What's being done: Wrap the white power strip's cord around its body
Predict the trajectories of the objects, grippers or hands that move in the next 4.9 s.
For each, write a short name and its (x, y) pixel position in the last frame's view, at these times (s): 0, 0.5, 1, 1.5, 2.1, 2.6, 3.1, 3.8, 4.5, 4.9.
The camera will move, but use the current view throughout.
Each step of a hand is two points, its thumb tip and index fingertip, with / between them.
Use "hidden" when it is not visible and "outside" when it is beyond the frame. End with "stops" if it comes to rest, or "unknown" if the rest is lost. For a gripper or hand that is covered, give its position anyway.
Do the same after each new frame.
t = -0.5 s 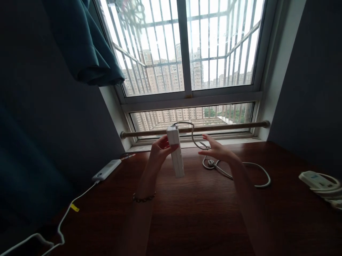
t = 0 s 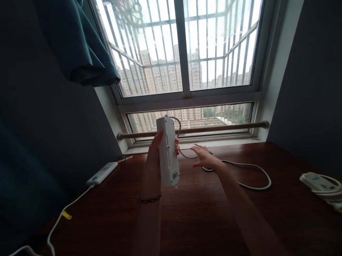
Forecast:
white power strip with blue sockets and cord: (168, 151) (168, 143) (188, 157) (190, 143) (170, 134) (180, 147) (195, 169) (199, 144) (181, 140) (187, 154)
left hand: (164, 131)/(177, 135) (175, 148)/(166, 132) (188, 165)/(190, 155) (193, 156)/(189, 139) (177, 139)/(166, 134) (183, 155)/(177, 148) (189, 179)/(193, 168) (199, 157)/(196, 146) (186, 147)/(176, 141) (190, 164)/(187, 154)
right hand: (194, 167)/(190, 150) (197, 154)/(195, 152) (209, 137)/(208, 133) (206, 144)/(205, 146) (197, 155)/(197, 153) (194, 154)/(198, 157) (194, 161)/(197, 159) (193, 146)/(193, 151) (196, 153)/(200, 156) (196, 160)/(199, 160)

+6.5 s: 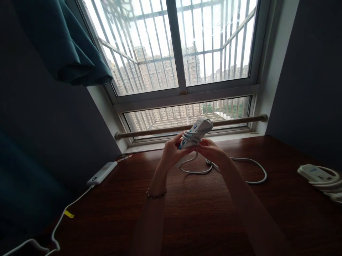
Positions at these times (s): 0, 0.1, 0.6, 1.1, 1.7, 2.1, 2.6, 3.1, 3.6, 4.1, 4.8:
white power strip with blue sockets and cord: (191, 137) (192, 137) (198, 134) (192, 129) (178, 136) (192, 162) (200, 175) (212, 148) (194, 129) (173, 124) (186, 145)
left hand: (194, 150)/(189, 133) (194, 150)/(188, 132) (196, 158)/(191, 140) (186, 146)/(180, 138) (173, 147)/(169, 139) (177, 174)/(182, 159) (179, 188)/(188, 167) (197, 171)/(197, 154) (195, 147)/(187, 141) (178, 135)/(170, 136) (175, 153)/(179, 141)
right hand: (196, 149)/(189, 142) (197, 147)/(190, 142) (204, 140)/(201, 135) (202, 132)/(197, 138) (196, 148)/(198, 153) (198, 153)/(198, 154) (195, 162)/(192, 162) (208, 143)/(201, 140) (201, 137)/(197, 140) (193, 149)/(198, 151) (196, 150)/(198, 151)

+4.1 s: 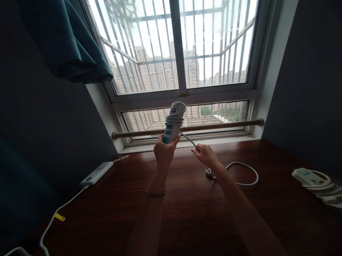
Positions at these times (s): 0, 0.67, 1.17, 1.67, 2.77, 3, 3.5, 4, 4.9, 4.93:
white power strip with blue sockets and cord: (173, 125) (186, 146) (204, 182) (205, 137) (198, 180) (195, 191) (198, 197) (208, 177) (211, 139) (207, 136)
left hand: (178, 136)/(170, 137) (175, 155)/(178, 142) (186, 188)/(194, 166) (197, 157)/(193, 143) (182, 187)/(191, 172) (175, 194)/(188, 178) (173, 201)/(192, 177) (186, 185)/(198, 162) (203, 159)/(200, 137) (200, 155)/(196, 135)
right hand: (193, 150)/(197, 153) (196, 152)/(198, 153) (197, 167)/(196, 163) (197, 138)/(194, 145) (185, 163)/(194, 168) (187, 183)/(181, 166) (189, 181)/(189, 166) (191, 147)/(196, 154) (199, 139)/(195, 147) (200, 139)/(194, 147)

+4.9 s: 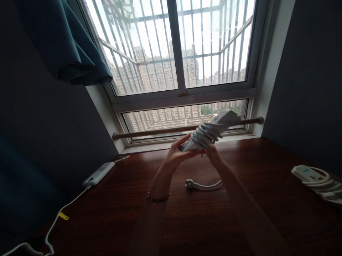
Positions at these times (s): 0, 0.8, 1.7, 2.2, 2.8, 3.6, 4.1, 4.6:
white power strip with blue sockets and cord: (206, 134) (184, 126) (200, 157) (207, 184) (191, 122) (175, 134) (192, 152) (200, 154)
left hand: (199, 153)/(195, 134) (185, 139)/(172, 128) (191, 168)/(197, 149) (188, 192)/(200, 160) (186, 141)/(183, 132) (176, 143)/(166, 132) (186, 161)/(185, 148) (194, 165)/(194, 150)
right hand: (199, 138)/(194, 146) (207, 153)/(207, 154) (204, 154)/(207, 154) (200, 163)/(194, 159) (202, 150)/(202, 147) (209, 149)/(203, 152) (213, 136)/(214, 142) (222, 132)/(221, 135)

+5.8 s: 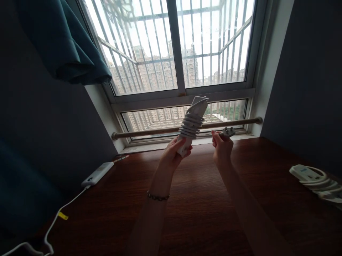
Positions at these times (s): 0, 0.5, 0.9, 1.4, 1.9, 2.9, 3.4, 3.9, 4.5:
white power strip with blue sockets and cord: (191, 124) (187, 126) (187, 122) (188, 123) (188, 122) (191, 126) (189, 123) (187, 123) (195, 135)
left hand: (187, 138)/(187, 137) (186, 135)/(186, 136) (189, 138)/(180, 133) (190, 143)/(174, 129) (189, 145)/(175, 130) (187, 140)/(182, 139) (190, 145)/(176, 135) (194, 150)/(174, 134) (187, 141)/(190, 141)
right hand: (212, 131)/(214, 136) (197, 142)/(202, 134) (193, 151)/(196, 134) (193, 157)/(201, 140) (194, 153)/(201, 143) (196, 153)/(201, 147) (200, 148)/(205, 142) (201, 143)/(206, 138) (201, 137)/(210, 131)

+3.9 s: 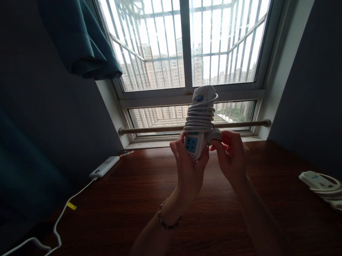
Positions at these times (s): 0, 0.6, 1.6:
white power strip with blue sockets and cord: (199, 121) (205, 133) (254, 181)
left hand: (206, 148)/(187, 131) (197, 140)/(200, 140) (273, 215)/(271, 197)
right hand: (213, 142)/(219, 137) (213, 136)/(222, 131) (270, 201)/(268, 193)

